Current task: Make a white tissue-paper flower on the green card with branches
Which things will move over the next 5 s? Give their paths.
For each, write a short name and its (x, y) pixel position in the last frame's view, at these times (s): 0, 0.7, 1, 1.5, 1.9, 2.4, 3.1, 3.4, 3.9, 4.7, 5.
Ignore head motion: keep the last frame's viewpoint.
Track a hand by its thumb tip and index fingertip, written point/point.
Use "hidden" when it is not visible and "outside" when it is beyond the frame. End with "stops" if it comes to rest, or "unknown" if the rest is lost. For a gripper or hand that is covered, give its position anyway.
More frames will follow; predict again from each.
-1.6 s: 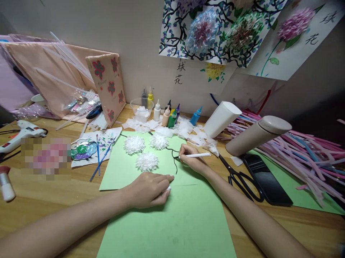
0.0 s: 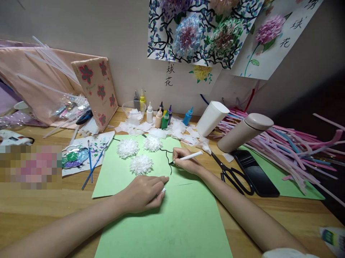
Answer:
white marker pen: (188, 157) (188, 158) (188, 155) (187, 158) (188, 156) (187, 156) (187, 156) (187, 156) (184, 156) (185, 151) (178, 154)
left hand: (162, 193)/(163, 193) (162, 193)/(162, 194) (162, 193)/(162, 194) (162, 194)/(163, 193) (162, 193)/(162, 194) (161, 193)/(162, 193) (162, 192)/(162, 194) (162, 192)/(163, 192) (161, 193)/(162, 193) (159, 198)/(159, 200) (159, 198)/(158, 200)
right hand: (176, 161)/(178, 161) (176, 161)/(178, 163) (176, 157)/(176, 162) (175, 159)/(176, 164) (175, 159)/(176, 163) (175, 158)/(175, 162) (176, 159)/(178, 164) (176, 160)/(178, 165) (172, 150)/(172, 149) (175, 145)/(172, 144) (174, 149)/(170, 144)

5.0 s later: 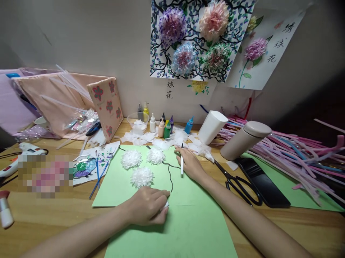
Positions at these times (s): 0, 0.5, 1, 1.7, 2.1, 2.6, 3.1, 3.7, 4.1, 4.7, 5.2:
white marker pen: (182, 162) (175, 167) (176, 155) (198, 168) (196, 182) (189, 184) (190, 196) (194, 197) (196, 195) (199, 172) (193, 176)
white marker cap: (167, 205) (167, 205) (167, 203) (163, 183) (163, 180) (166, 185) (166, 196) (168, 195) (170, 201) stops
left hand: (164, 207)/(163, 210) (164, 208)/(164, 209) (164, 206)/(166, 208) (161, 186)/(165, 183) (162, 183)/(161, 183) (166, 188)/(165, 186) (165, 197)/(161, 199) (171, 198)/(164, 197) (170, 201)/(167, 204) (167, 201)/(167, 203) (167, 202)/(167, 204)
right hand: (177, 157)/(173, 153) (173, 161)/(167, 159) (175, 152)/(171, 150) (184, 158)/(179, 158) (185, 180)/(181, 179) (180, 185)/(178, 185) (181, 196)/(179, 198) (179, 195)/(176, 199) (180, 193)/(174, 205) (187, 163)/(185, 164) (181, 174)/(180, 174)

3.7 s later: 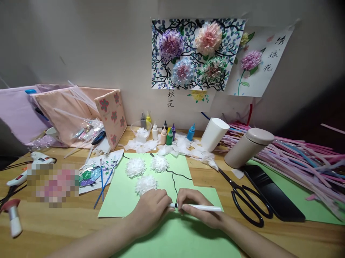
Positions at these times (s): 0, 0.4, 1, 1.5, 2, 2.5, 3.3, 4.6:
white marker pen: (198, 208) (200, 205) (202, 181) (197, 186) (196, 185) (198, 184) (197, 191) (205, 192)
white marker cap: (172, 205) (174, 212) (173, 210) (173, 211) (173, 211) (173, 213) (167, 195) (179, 185)
left hand: (174, 209)/(168, 208) (174, 212)/(171, 215) (171, 211)/(170, 214) (171, 213)/(171, 215) (170, 213)/(172, 215) (172, 215)/(171, 215) (168, 199)/(168, 197) (172, 205)/(172, 185)
right hand: (182, 205)/(180, 210) (183, 204)/(178, 216) (190, 171)/(188, 172) (185, 183)/(184, 183) (187, 183)/(184, 182) (187, 180)/(187, 181) (188, 192)/(185, 190) (194, 191)/(189, 192)

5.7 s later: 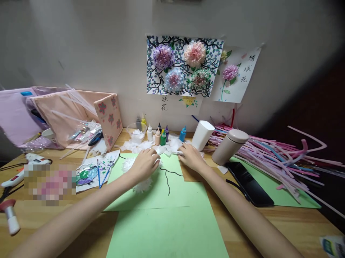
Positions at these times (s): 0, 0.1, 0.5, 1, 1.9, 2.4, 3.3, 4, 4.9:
white marker pen: (178, 153) (177, 153) (180, 157) (196, 159) (201, 163) stops
small clear plastic bag with white pieces: hidden hidden hidden hidden (194, 156) (197, 152) (192, 145) (195, 141) (187, 156)
left hand: (159, 160)/(160, 161) (159, 158)/(159, 158) (143, 149)/(143, 150) (174, 164)/(175, 164) (147, 163)/(149, 163) (191, 157)/(190, 155) (200, 154)/(192, 154) (189, 139)/(187, 144) (184, 162)/(181, 154)
right hand: (180, 155)/(178, 152) (180, 156)/(177, 153) (178, 156)/(182, 163) (199, 169)/(197, 172) (166, 155)/(165, 156) (201, 156)/(202, 154) (195, 144)/(197, 144) (202, 138)/(202, 141) (189, 162)/(191, 161)

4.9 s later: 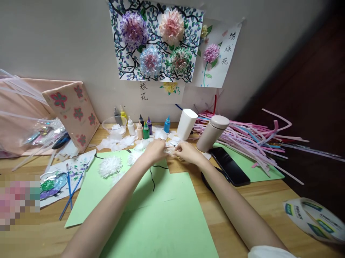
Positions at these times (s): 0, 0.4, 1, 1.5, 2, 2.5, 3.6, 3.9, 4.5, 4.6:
small clear plastic bag with white pieces: (171, 148) (171, 148) (174, 143) (173, 132) (175, 133) (171, 131) (176, 126) (174, 130) (177, 133) (178, 134)
left hand: (168, 155)/(165, 146) (173, 156)/(169, 146) (176, 147)/(179, 137) (167, 126)/(170, 131) (175, 130)/(173, 133) (164, 129)/(166, 125) (171, 125)/(169, 123) (173, 128)/(170, 128) (175, 131)/(178, 130) (176, 131)/(179, 129)
right hand: (174, 154)/(176, 152) (173, 150)/(174, 147) (173, 146)/(170, 149) (177, 135)/(174, 127) (177, 135)/(175, 131) (174, 136)/(172, 129) (182, 129)/(179, 125) (179, 134)/(174, 129) (179, 135)/(183, 130) (178, 135)/(178, 132)

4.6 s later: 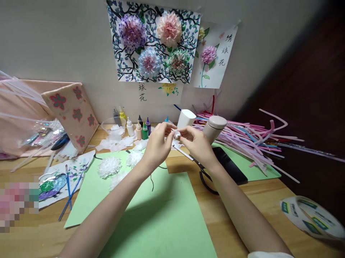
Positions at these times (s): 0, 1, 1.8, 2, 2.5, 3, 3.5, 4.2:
small clear plastic bag with white pieces: (176, 135) (177, 134) (170, 137) (157, 130) (158, 132) (166, 139) (170, 138) (175, 132)
small white tissue wad: hidden (184, 130) (173, 143) (189, 136) (173, 157) (166, 157) stops
left hand: (174, 132)/(177, 130) (175, 133)/(178, 138) (167, 133)/(162, 141) (154, 125)/(150, 134) (154, 127)/(151, 136) (161, 135)/(158, 142) (165, 131)/(166, 136) (172, 133)/(170, 132)
right hand: (176, 135)/(176, 133) (181, 136)/(190, 132) (175, 141)/(171, 144) (183, 136)/(186, 136) (172, 156)/(173, 158) (173, 145)/(179, 152) (175, 132)/(178, 136) (183, 127)/(188, 133)

